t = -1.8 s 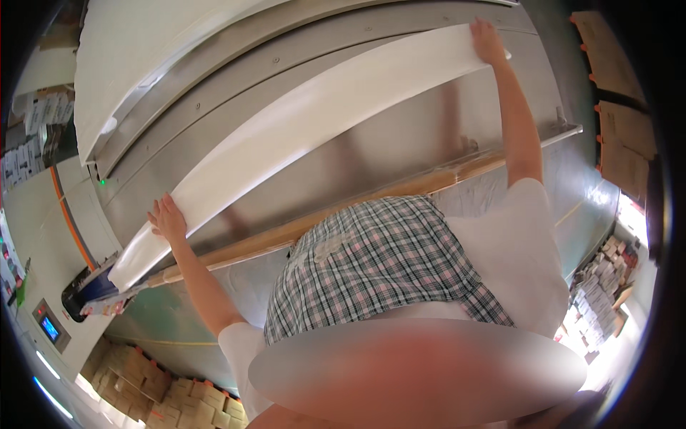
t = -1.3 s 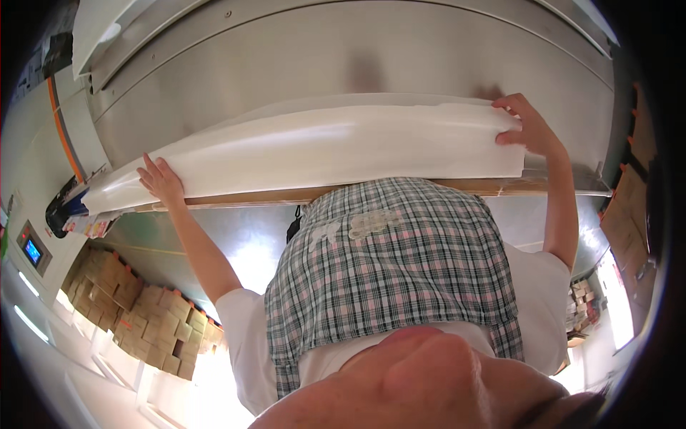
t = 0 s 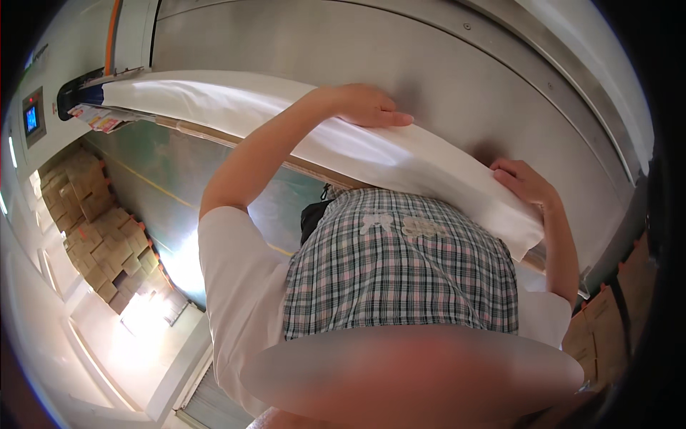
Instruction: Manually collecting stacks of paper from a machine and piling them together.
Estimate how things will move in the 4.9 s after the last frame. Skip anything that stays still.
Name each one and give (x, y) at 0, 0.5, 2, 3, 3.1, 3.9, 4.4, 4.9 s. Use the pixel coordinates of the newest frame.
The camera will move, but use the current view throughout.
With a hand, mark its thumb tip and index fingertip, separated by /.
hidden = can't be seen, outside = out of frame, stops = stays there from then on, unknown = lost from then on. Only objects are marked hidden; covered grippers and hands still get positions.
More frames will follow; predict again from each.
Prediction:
long white paper stack: (348, 145) (325, 130) (115, 107) (63, 90) stops
left hand: (411, 122)/(383, 122) (416, 112)/(399, 110) (200, 41)/(197, 28) outside outside outside outside outside
right hand: (496, 174)/(496, 178) (539, 190)/(532, 188) (364, 4)/(372, 5) (373, 10)/(379, 14) (373, 9)/(379, 13) (372, 11)/(378, 15) (370, 3)/(378, 6) outside

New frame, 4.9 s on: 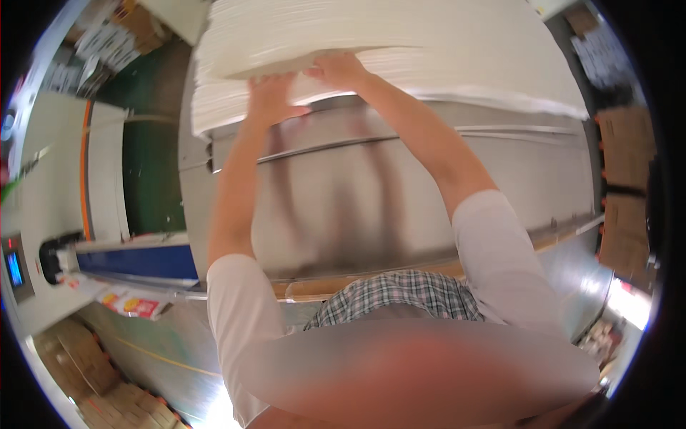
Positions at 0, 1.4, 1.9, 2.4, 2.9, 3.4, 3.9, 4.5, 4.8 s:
long loose white paper stack: (375, 73) (460, 86) (492, 188) (447, 212) (405, 217) (380, 224) (394, 225) (416, 224) (455, 212)
left hand: (300, 111)/(290, 75) (227, 108)/(223, 77) (249, 210)/(227, 186) (274, 253)/(270, 224) (293, 254)/(283, 224) (271, 214)/(259, 192) (189, 96)/(189, 94) (300, 286)/(314, 226) (287, 261)/(286, 211)
right hand: (307, 70)/(314, 62) (564, 106)/(561, 88) (589, 175)/(587, 159) (572, 184)/(571, 169) (552, 165)/(549, 151) (469, 169)/(471, 147) (466, 176)/(473, 149) (530, 240)/(529, 187) (553, 201)/(557, 165)

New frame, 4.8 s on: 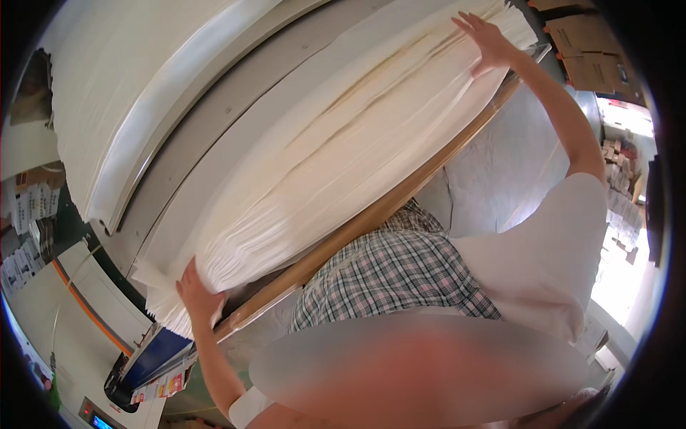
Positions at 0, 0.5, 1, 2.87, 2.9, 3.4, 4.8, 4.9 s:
long loose white paper stack: (338, 156) (389, 101) (399, 87) outside outside hidden hidden hidden
left hand: (225, 291)/(193, 257) (219, 277)/(192, 268) (231, 262)/(202, 255) (467, 40)/(454, 28) (458, 42)/(446, 31) (383, 107)/(361, 96) (78, 204)/(79, 199) (81, 209)/(82, 204)
right hand: (475, 64)/(452, 20) (473, 43)/(454, 24) (499, 52)/(482, 30) outside outside outside (394, 88)/(382, 64) (389, 88)/(378, 65)

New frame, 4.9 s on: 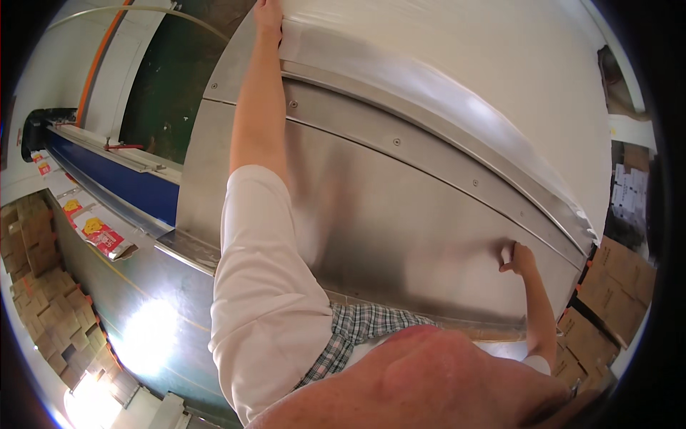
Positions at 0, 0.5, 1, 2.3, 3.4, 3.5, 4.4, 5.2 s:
long white paper stack: hidden hidden (472, 81) (472, 81) (484, 113) (484, 110) (544, 172) (546, 190)
left hand: outside (285, 2)/(288, 7) (417, 64)/(399, 40) (271, 4)/(277, 11) (383, 89)/(401, 47) (381, 85)/(398, 40) (283, 62)/(306, 18) (300, 35)/(306, 2)
right hand: (503, 273)/(515, 257) (503, 274)/(515, 258) (502, 274)/(514, 257) (502, 274)/(515, 259) (417, 66)/(422, 56) (456, 79)/(464, 79) (583, 238)/(591, 215) (589, 237)/(601, 228)

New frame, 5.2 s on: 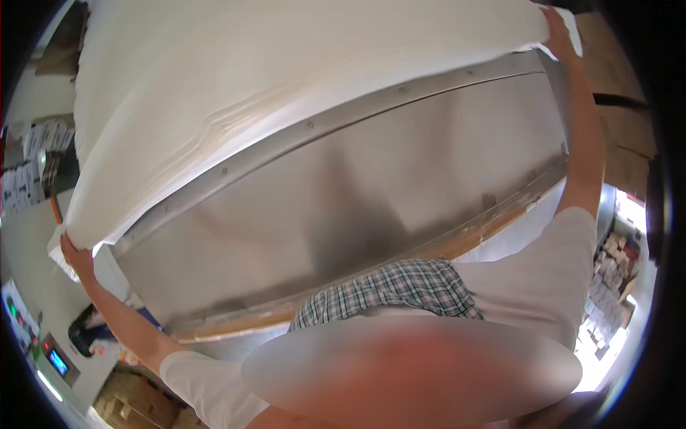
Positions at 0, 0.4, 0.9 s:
long white paper stack: (279, 97) (259, 151) (253, 164)
left hand: (84, 240)/(65, 232) (105, 264)/(90, 250) (116, 278)/(101, 259)
right hand: (529, 29)/(531, 2) (514, 47)/(508, 24) (506, 51)/(491, 29)

